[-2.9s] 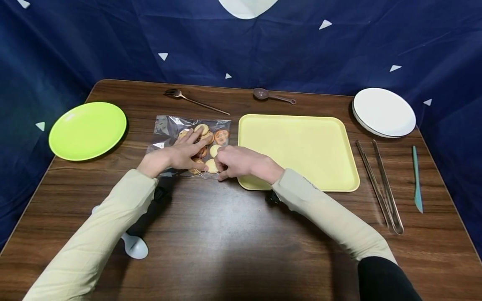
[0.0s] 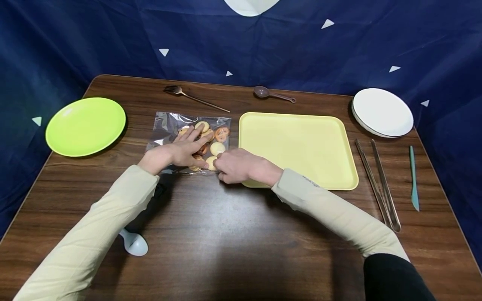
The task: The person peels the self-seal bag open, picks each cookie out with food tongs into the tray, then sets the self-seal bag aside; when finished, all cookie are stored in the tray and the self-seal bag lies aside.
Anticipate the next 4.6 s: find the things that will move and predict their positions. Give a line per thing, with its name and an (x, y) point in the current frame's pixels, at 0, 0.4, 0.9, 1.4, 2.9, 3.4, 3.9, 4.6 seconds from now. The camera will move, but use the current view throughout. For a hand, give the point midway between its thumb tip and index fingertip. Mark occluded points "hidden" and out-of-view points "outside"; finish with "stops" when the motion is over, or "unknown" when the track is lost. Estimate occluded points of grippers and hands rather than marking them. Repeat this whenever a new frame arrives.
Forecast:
right hand: (215, 175) (218, 172) (219, 172) (219, 171) (229, 164) (214, 161) (227, 157) (216, 145)

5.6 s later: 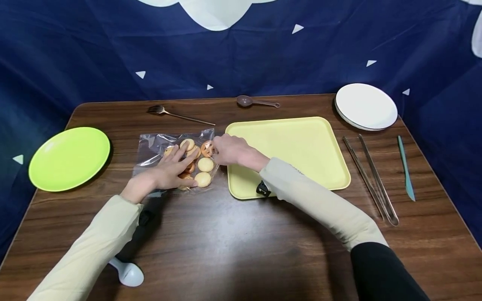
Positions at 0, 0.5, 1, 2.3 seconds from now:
right hand: (214, 156) (204, 153) (217, 148) (216, 142)

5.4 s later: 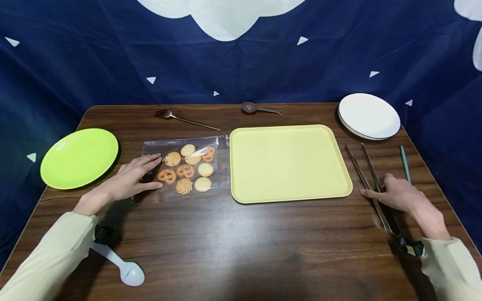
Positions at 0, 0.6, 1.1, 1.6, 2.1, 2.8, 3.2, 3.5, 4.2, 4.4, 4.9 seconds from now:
metal food tongs: (375, 190) (379, 188) (371, 184) (328, 161) (291, 159) (261, 158) (247, 154) stops
left hand: (155, 172) (152, 173) (153, 172) (151, 172) (145, 171) stops
right hand: (369, 192) (374, 189) (363, 187) (328, 171) (293, 163) (257, 160) (249, 157) (247, 157) (249, 165) stops

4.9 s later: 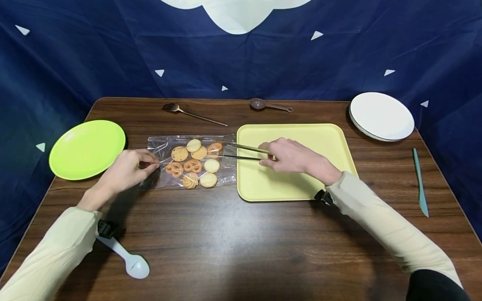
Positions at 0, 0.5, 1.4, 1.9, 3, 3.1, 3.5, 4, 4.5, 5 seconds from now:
metal food tongs: (252, 153) (252, 154) (251, 155) (251, 154) (295, 154) (299, 155) (305, 156) (306, 158) (306, 157) (291, 156)
pretzel-shaped brown cookie: (215, 150) (215, 150) (215, 150) (215, 149) (256, 143) (259, 144) (266, 144) stops
right hand: (256, 162) (249, 158) (252, 161) (254, 162) (297, 158) (301, 158) (306, 163) (306, 168) (309, 163) (293, 162)

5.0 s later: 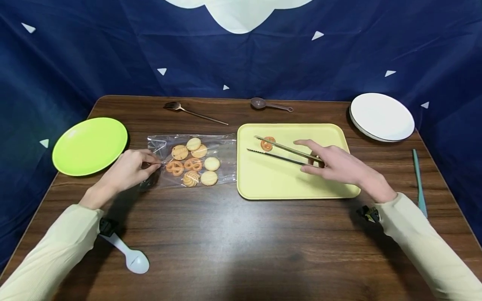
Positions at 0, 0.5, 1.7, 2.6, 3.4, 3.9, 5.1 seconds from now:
metal food tongs: (291, 155) (261, 158) (260, 152) (245, 158) (253, 156) (311, 152) (286, 156)
round pale cookie: (212, 164) (212, 164) (212, 164) (212, 164) (219, 155) (276, 143) (290, 145)
right hand: (293, 161) (266, 162) (264, 155) (249, 161) (259, 158) (316, 156) (292, 160)

